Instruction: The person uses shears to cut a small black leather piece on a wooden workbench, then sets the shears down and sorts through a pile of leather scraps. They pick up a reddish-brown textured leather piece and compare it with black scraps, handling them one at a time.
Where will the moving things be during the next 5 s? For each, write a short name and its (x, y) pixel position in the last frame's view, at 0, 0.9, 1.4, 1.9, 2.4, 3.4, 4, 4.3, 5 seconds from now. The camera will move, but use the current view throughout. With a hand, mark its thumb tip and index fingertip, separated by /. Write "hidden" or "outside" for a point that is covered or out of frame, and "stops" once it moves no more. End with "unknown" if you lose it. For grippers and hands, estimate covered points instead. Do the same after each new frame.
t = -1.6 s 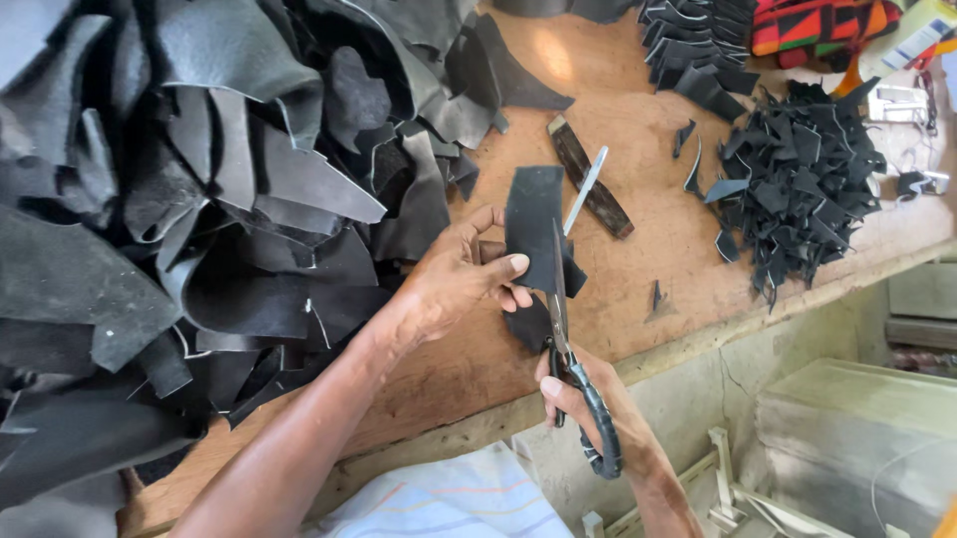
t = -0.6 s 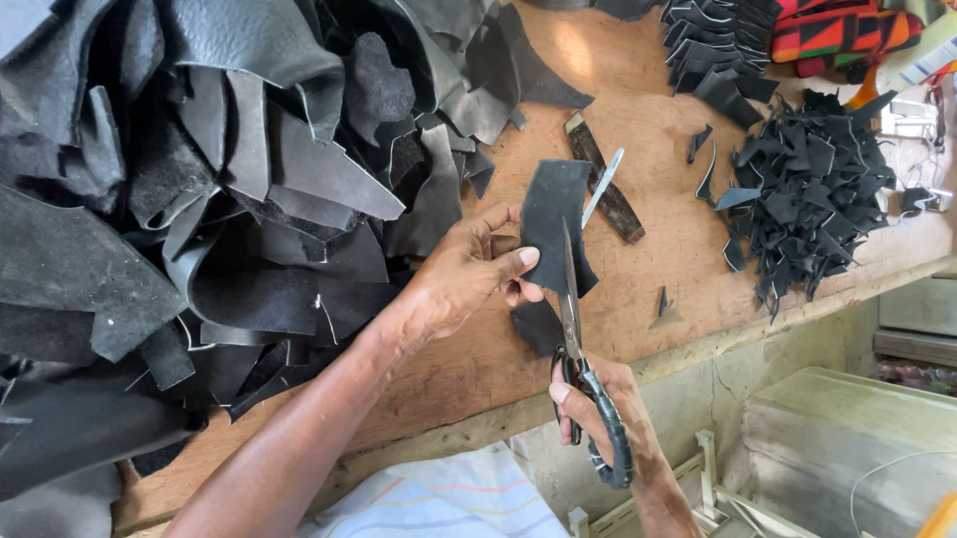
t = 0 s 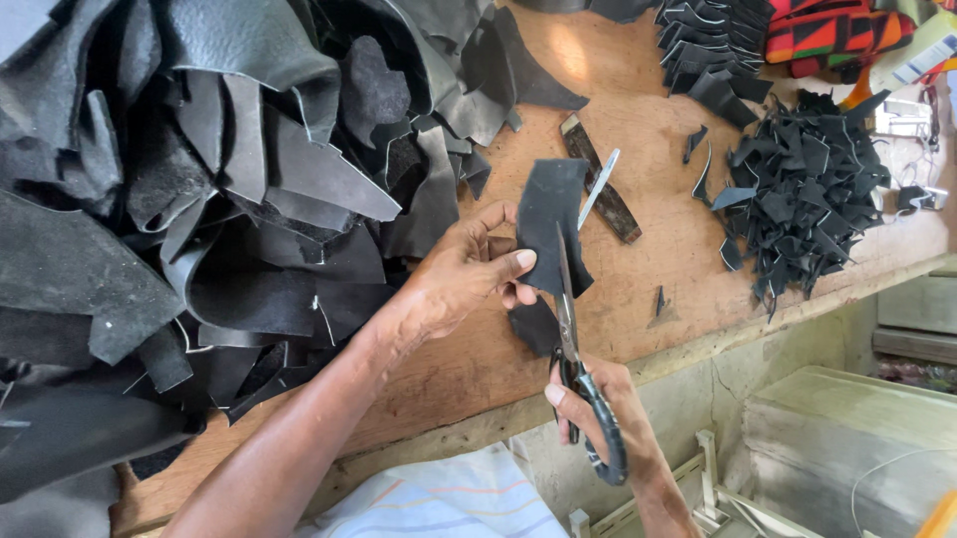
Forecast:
black-handled metal shears: (571, 354) (562, 364) (564, 378) (580, 385) (583, 388) (588, 393) (595, 392) (583, 375) (567, 365)
oblong black leather piece: (550, 224) (556, 251) (554, 282) (571, 286) (574, 293) (578, 308) (576, 304) (568, 298) (551, 289)
left hand: (534, 258)/(539, 235) (538, 284)/(547, 261) (540, 312)/(545, 289) (558, 315)/(562, 289) (559, 321)/(559, 296) (565, 328)/(565, 311) (575, 327)/(579, 299) (565, 320)/(575, 299) (550, 309)/(559, 300)
right hand: (551, 390)/(553, 397) (543, 398)/(542, 397) (547, 411)/(542, 400) (563, 418)/(565, 415) (567, 422)/(552, 400) (570, 421)/(573, 418) (580, 419)/(573, 413) (568, 395)/(562, 391) (554, 383)/(549, 382)

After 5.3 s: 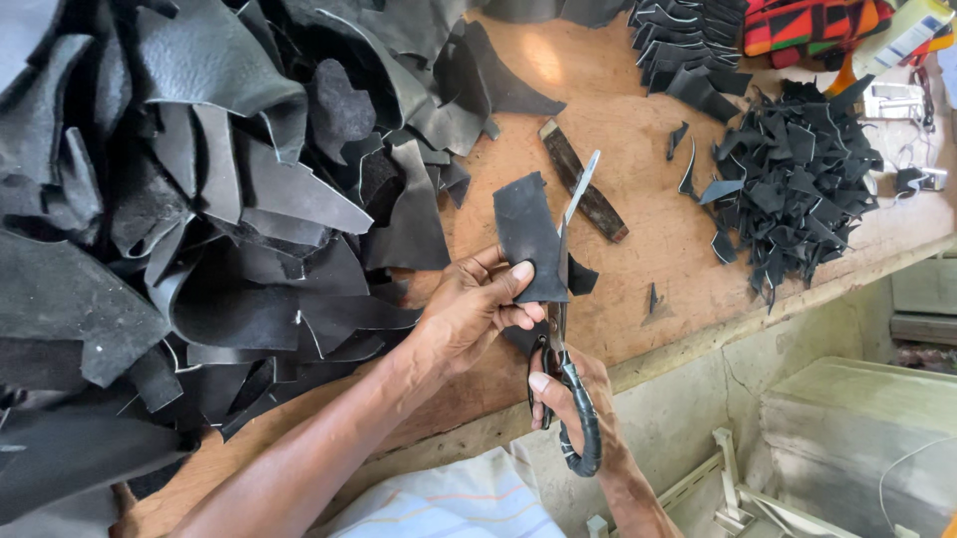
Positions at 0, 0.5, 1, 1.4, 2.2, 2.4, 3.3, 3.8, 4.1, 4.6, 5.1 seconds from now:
oblong black leather piece: (529, 238) (527, 237) (536, 245) (536, 249) (527, 252) (528, 252) (528, 268) (523, 270) (522, 272) (523, 272) (527, 278)
left hand: (527, 267)/(541, 256) (523, 267)/(538, 259) (531, 264)/(545, 253) (540, 262)/(548, 269) (528, 266)/(542, 268) (528, 268)/(545, 266) (528, 259)/(541, 251) (523, 260)/(537, 253) (522, 260)/(535, 251) (518, 264)/(496, 224) (525, 277)/(527, 254)

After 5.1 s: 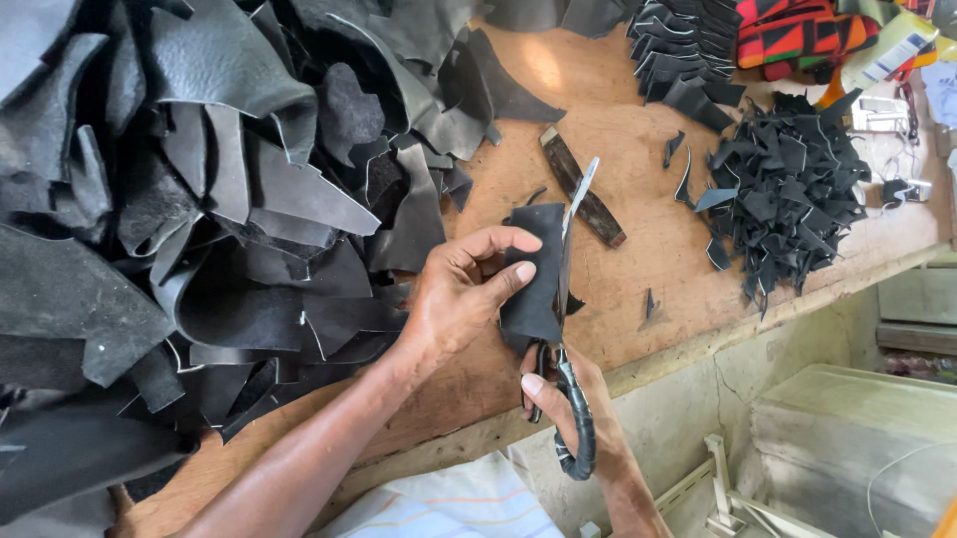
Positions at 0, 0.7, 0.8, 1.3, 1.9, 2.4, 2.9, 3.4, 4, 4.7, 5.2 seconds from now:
black-handled metal shears: (559, 353) (560, 350) (560, 350) (560, 352) (562, 355) (567, 359) (562, 339) (560, 327) (560, 322) (561, 313) (585, 278)
oblong black leather piece: (534, 273) (532, 274) (531, 274) (530, 274) (528, 277) (531, 277) (532, 269) (531, 263) (530, 250) (536, 261) (531, 306)
left hand: (532, 272)/(533, 248) (528, 275)/(533, 235) (528, 274)/(533, 234) (528, 273)/(534, 231) (526, 277)/(535, 238) (528, 277)/(535, 226) (527, 272)/(537, 225) (527, 267)/(538, 225) (526, 254)/(536, 214) (529, 267)/(542, 225) (525, 346)/(523, 287)
right hand: (529, 380)/(526, 376) (529, 366)/(533, 377) (528, 366)/(532, 378) (530, 369)/(534, 380) (531, 375)/(536, 389) (536, 375)/(542, 393) (538, 358)/(540, 366) (536, 341)/(531, 334) (539, 334)/(536, 337) (546, 330)/(542, 329) (599, 319)/(628, 301)

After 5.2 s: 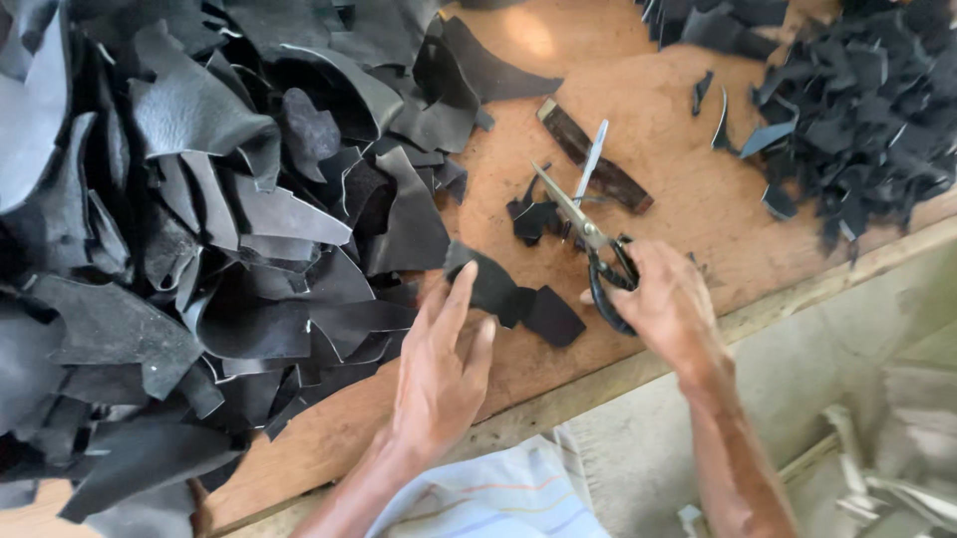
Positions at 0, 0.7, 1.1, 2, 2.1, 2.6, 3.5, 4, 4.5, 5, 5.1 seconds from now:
black-handled metal shears: (595, 244) (609, 222) stops
oblong black leather piece: (486, 282) (514, 312) (520, 310) (517, 313) (517, 311) (515, 312) (511, 313) (498, 318) stops
small squarish black leather piece: (552, 317) (580, 319) (591, 335) (586, 330) (587, 327) (591, 325) (592, 319) (583, 319) (569, 316) (587, 315) (593, 313)
left hand: (486, 326)/(473, 263) (550, 348)/(569, 299) (573, 364)/(579, 315) (568, 366)/(578, 319) (569, 364)/(583, 315) (566, 373)/(586, 316) (554, 374)/(578, 320) (527, 407)/(530, 386) (490, 410)/(498, 387) (503, 416)/(504, 394) (510, 412)/(511, 392)
right hand: (594, 288)/(626, 263) (600, 335)/(600, 282) (618, 344)/(618, 295) (611, 342)/(605, 290) (610, 339)/(605, 287) (618, 334)/(610, 285) (604, 348)/(597, 302) (628, 342)/(593, 300) (589, 318)/(571, 306) (608, 340)/(579, 299) (609, 337)/(584, 297)

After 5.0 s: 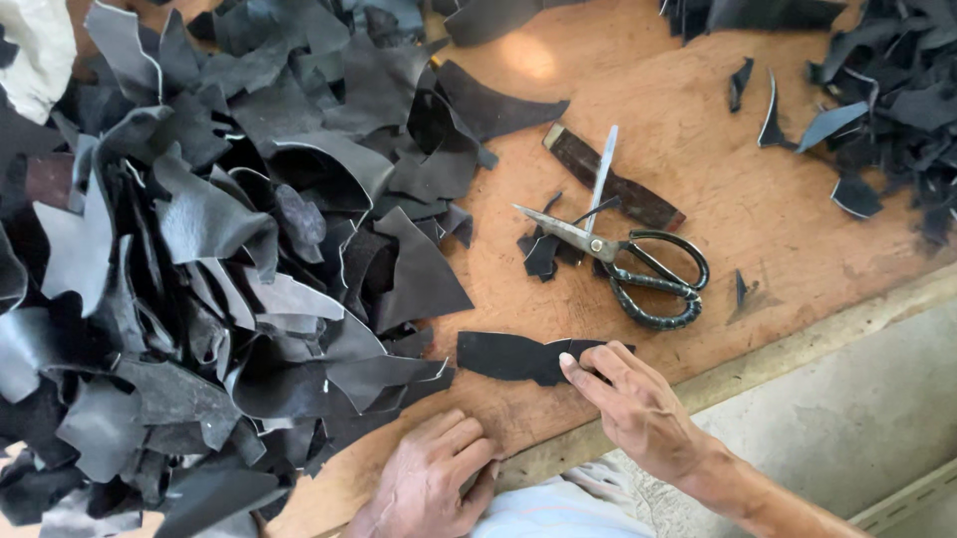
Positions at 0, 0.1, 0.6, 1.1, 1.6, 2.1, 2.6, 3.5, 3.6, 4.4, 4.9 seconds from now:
black-handled metal shears: (609, 251) (609, 251) (609, 251) (609, 251) (609, 251) (585, 264) (583, 335) (583, 335) (583, 335) (557, 421) (464, 438)
oblong black leather piece: (510, 356) (510, 356) (510, 356) (508, 358) (489, 358) (496, 371) (512, 375) (558, 107) (549, 119) stops
small squarish black leather piece: (595, 357) (599, 355) (594, 366) (594, 366) (568, 376) (592, 380) (617, 410) (637, 116) stops
white ballpoint pen: (600, 185) (600, 185) (600, 185) (600, 185) (600, 185) (585, 198) (550, 285) (550, 285) (550, 285) (550, 285) (543, 292)
flat dark brown skiving knife: (613, 178) (613, 178) (613, 178) (613, 178) (613, 178) (583, 183) (592, 248) (592, 248) (592, 248) (609, 231) (462, 379)
heap of large black leather scraps: (220, 281) (220, 281) (220, 281) (220, 281) (143, 264) stops
heap of small black leather offcuts: (897, 108) (897, 108) (897, 108) (897, 108) (897, 108) (897, 108) (897, 108) outside outside (945, 93) (945, 93)
bunch of thin black leather trimmings: (543, 251) (543, 251) (543, 251) (543, 251) (543, 251) (523, 260) (503, 292) stops
left hand: (489, 479)/(489, 459) (497, 474)/(495, 457) (546, 422)/(550, 389) (568, 394)/(552, 331) (543, 393)/(530, 345) (549, 388)/(552, 363) (577, 411)/(579, 392) (625, 144)/(643, 102) (584, 214)/(583, 177) (528, 439)/(545, 413) (487, 448)/(477, 372)
right hand: (603, 396)/(566, 358) (603, 392)/(571, 356) (591, 387)/(608, 329) (382, 214)/(381, 73) (240, 232)/(224, 59) (563, 193)/(600, 160) (657, 223)/(657, 201) (874, 52)/(883, 21) (841, 84)/(862, 46) (630, 287)/(639, 273) (549, 309)/(574, 307)

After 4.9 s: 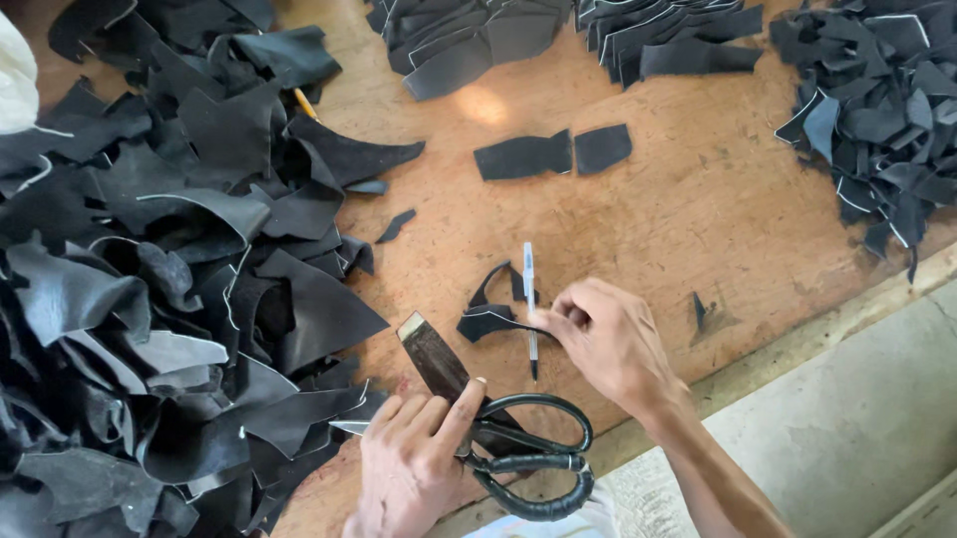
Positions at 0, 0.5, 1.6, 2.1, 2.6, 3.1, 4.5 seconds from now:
black-handled metal shears: (467, 445) (450, 453) (449, 431) (467, 420) (468, 404) (486, 345) (463, 354)
white ballpoint pen: (531, 309) (535, 285) (422, 328) (423, 332) (425, 329) (448, 288) (413, 317)
flat dark brown skiving knife: (461, 389) (461, 389) (471, 319) (468, 326) stops
heap of large black leather scraps: (147, 299) (147, 299) (147, 299) (147, 299) (147, 299) (147, 299) (149, 370)
bunch of thin black leather trimmings: (492, 314) (492, 314) hidden (472, 278) (610, 217) (743, 159) (743, 159)
left hand: (489, 455)/(475, 379) (466, 442)/(458, 391) (416, 427)/(428, 348) (435, 418)/(434, 347) (474, 431)/(445, 341) (473, 385)/(466, 319) (208, 429)/(134, 383)
right hand: (537, 319)/(560, 316) (520, 296)/(532, 295) (474, 289)/(458, 252) (449, 246)/(419, 196) (589, 233)/(572, 223) (452, 192)/(437, 170) (444, 275)/(453, 252)

